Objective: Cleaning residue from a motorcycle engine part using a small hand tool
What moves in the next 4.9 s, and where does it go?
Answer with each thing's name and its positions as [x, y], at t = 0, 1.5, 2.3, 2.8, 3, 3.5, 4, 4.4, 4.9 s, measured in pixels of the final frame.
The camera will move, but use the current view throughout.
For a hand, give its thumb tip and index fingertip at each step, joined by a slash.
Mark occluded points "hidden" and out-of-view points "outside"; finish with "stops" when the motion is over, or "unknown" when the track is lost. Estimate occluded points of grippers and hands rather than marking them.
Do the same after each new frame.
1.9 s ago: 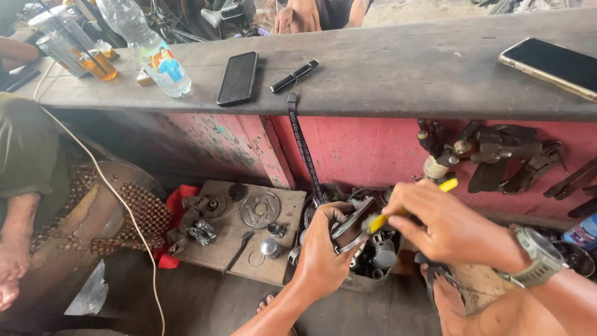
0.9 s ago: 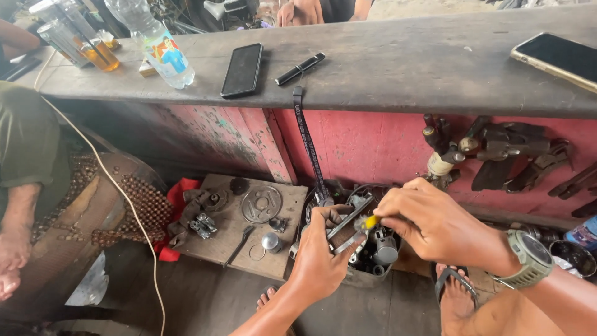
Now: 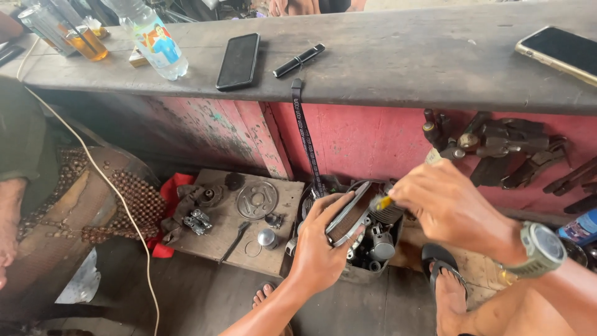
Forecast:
oval metal-rimmed air filter: [351, 215] [353, 216] [351, 214] [353, 217] [350, 217] [347, 221] [341, 221] stops
small yellow-handled brush: [386, 202] [385, 210] [396, 191] [386, 207] [387, 199] [388, 203] [380, 205] [376, 204] [365, 228]
left hand: [362, 227]/[353, 193] [361, 229]/[355, 195] [361, 228]/[355, 194] [362, 230]/[357, 198] [361, 231]/[354, 197] [357, 234]/[349, 201] [353, 234]/[345, 202] [346, 234]/[338, 201] [345, 240]/[339, 204]
right hand: [417, 195]/[401, 204] [398, 212]/[400, 211] [408, 193]/[414, 196] [396, 208]/[404, 209] [401, 200]/[408, 201] [401, 204]/[404, 204] [392, 206]/[400, 207] [388, 206]/[392, 207] [376, 228]/[382, 230]

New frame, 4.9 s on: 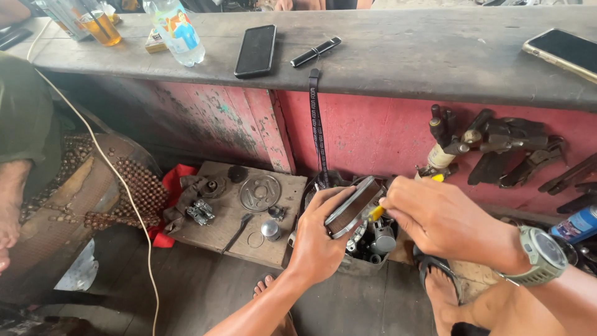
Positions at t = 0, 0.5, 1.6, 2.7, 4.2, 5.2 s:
oval metal-rimmed air filter: [354, 207] [363, 205] [373, 199] [371, 202] [377, 203] [378, 202]
small yellow-handled brush: [379, 212] [400, 194] [405, 189] [392, 205] [398, 198] [393, 208]
left hand: [359, 223]/[355, 189] [372, 218]/[365, 186] [379, 211]/[374, 182] [377, 216]/[374, 184] [388, 216]/[383, 186] [383, 219]/[384, 184]
right hand: [389, 211]/[395, 214] [414, 196]/[415, 196] [419, 191]/[419, 194] [404, 205]/[403, 205] [411, 201]/[405, 198] [408, 209]/[402, 205]

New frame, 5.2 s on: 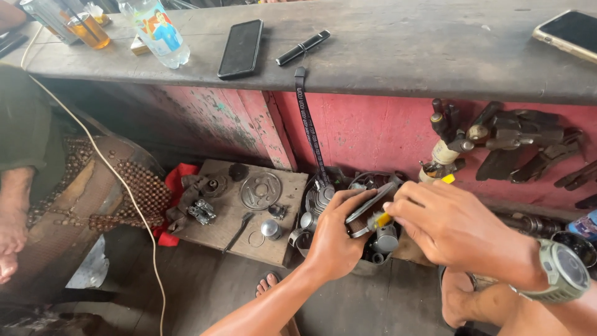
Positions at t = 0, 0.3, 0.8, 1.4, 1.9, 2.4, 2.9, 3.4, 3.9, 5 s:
oval metal-rimmed air filter: [369, 210] [366, 207] [362, 200] [365, 199] [360, 199] [367, 203] [362, 205] [367, 208] [367, 207] [363, 204]
small yellow-handled brush: [384, 218] [384, 216] [404, 181] [394, 197] [402, 183] [391, 207] [403, 185] [385, 217] [398, 189] [396, 195]
left hand: [375, 229]/[376, 191] [366, 224]/[371, 187] [373, 212]/[364, 177] [372, 213]/[365, 177] [370, 212]/[363, 176] [373, 217]/[368, 182] [371, 217]/[369, 184] [367, 226]/[374, 186] [376, 218]/[374, 184] [373, 217]/[371, 182]
right hand: [401, 219]/[394, 215] [401, 216]/[393, 213] [418, 184]/[415, 181] [405, 202]/[404, 199] [414, 193]/[413, 188] [403, 213]/[403, 209] [420, 183]/[414, 183] [411, 208]/[390, 208] [422, 188]/[407, 186] [428, 189]/[408, 190]

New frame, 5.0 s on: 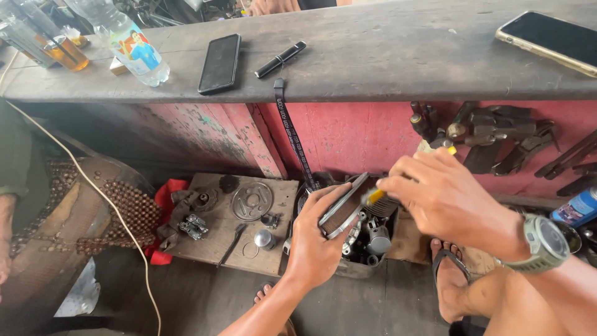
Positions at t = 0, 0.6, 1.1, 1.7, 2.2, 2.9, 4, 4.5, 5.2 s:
oval metal-rimmed air filter: [345, 207] [346, 208] [347, 208] [354, 208] [367, 212] [361, 201] [348, 206] [347, 207] [343, 204]
small yellow-handled brush: [377, 196] [377, 196] [379, 198] [392, 191] [397, 201] [402, 176] [378, 201] [389, 193] [373, 208]
left hand: [356, 219]/[351, 186] [358, 220]/[351, 186] [357, 221]/[352, 186] [365, 221]/[361, 188] [376, 225]/[374, 193] [362, 217]/[356, 192] [358, 215]/[355, 184] [358, 214]/[355, 182] [350, 216]/[352, 184]
right hand: [406, 188]/[387, 190] [389, 196]/[389, 195] [390, 201]/[389, 203] [406, 195]/[402, 192] [410, 204]/[406, 199] [413, 189]/[403, 182] [389, 199]/[389, 201] [400, 194]/[397, 190] [387, 207]/[375, 203]

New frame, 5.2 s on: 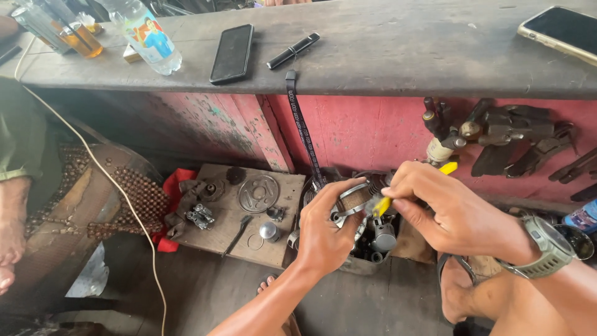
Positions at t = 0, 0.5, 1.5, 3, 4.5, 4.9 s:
small yellow-handled brush: [384, 204] [394, 192] [385, 209] [389, 196] [388, 194] [388, 200]
left hand: [360, 212]/[364, 180] [367, 209]/[361, 181] [364, 215]/[359, 190] [355, 208]/[350, 184] [359, 211]/[349, 185] [364, 214]/[356, 189]
right hand: [398, 204]/[386, 200] [406, 191]/[399, 190] [398, 206]/[387, 206] [404, 196]/[394, 193] [401, 195]/[392, 193] [403, 200]/[391, 197]

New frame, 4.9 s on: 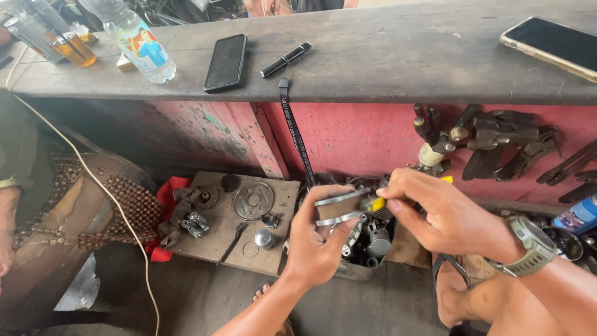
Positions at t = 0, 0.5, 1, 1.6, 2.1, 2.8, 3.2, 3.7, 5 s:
oval metal-rimmed air filter: [340, 206] [337, 204] [334, 202] [333, 209] [332, 206] [331, 207] [337, 206] [334, 205] [329, 202]
small yellow-handled brush: [380, 203] [381, 195] [389, 189] [384, 196] [386, 191] [388, 190] [381, 204] [383, 198] [398, 180]
left hand: [357, 217]/[349, 193] [349, 213]/[334, 191] [339, 212]/[322, 196] [338, 219]/[322, 206] [335, 216]/[315, 204] [335, 216]/[316, 204] [337, 216]/[320, 203] [333, 215]/[317, 202] [328, 214]/[309, 200]
right hand: [394, 203]/[383, 200] [393, 198]/[384, 197] [395, 194]/[396, 189] [396, 197]/[399, 199] [398, 191]/[399, 193] [400, 190]/[401, 192] [391, 203]/[399, 207] [394, 197]/[400, 200] [410, 179]/[412, 180]

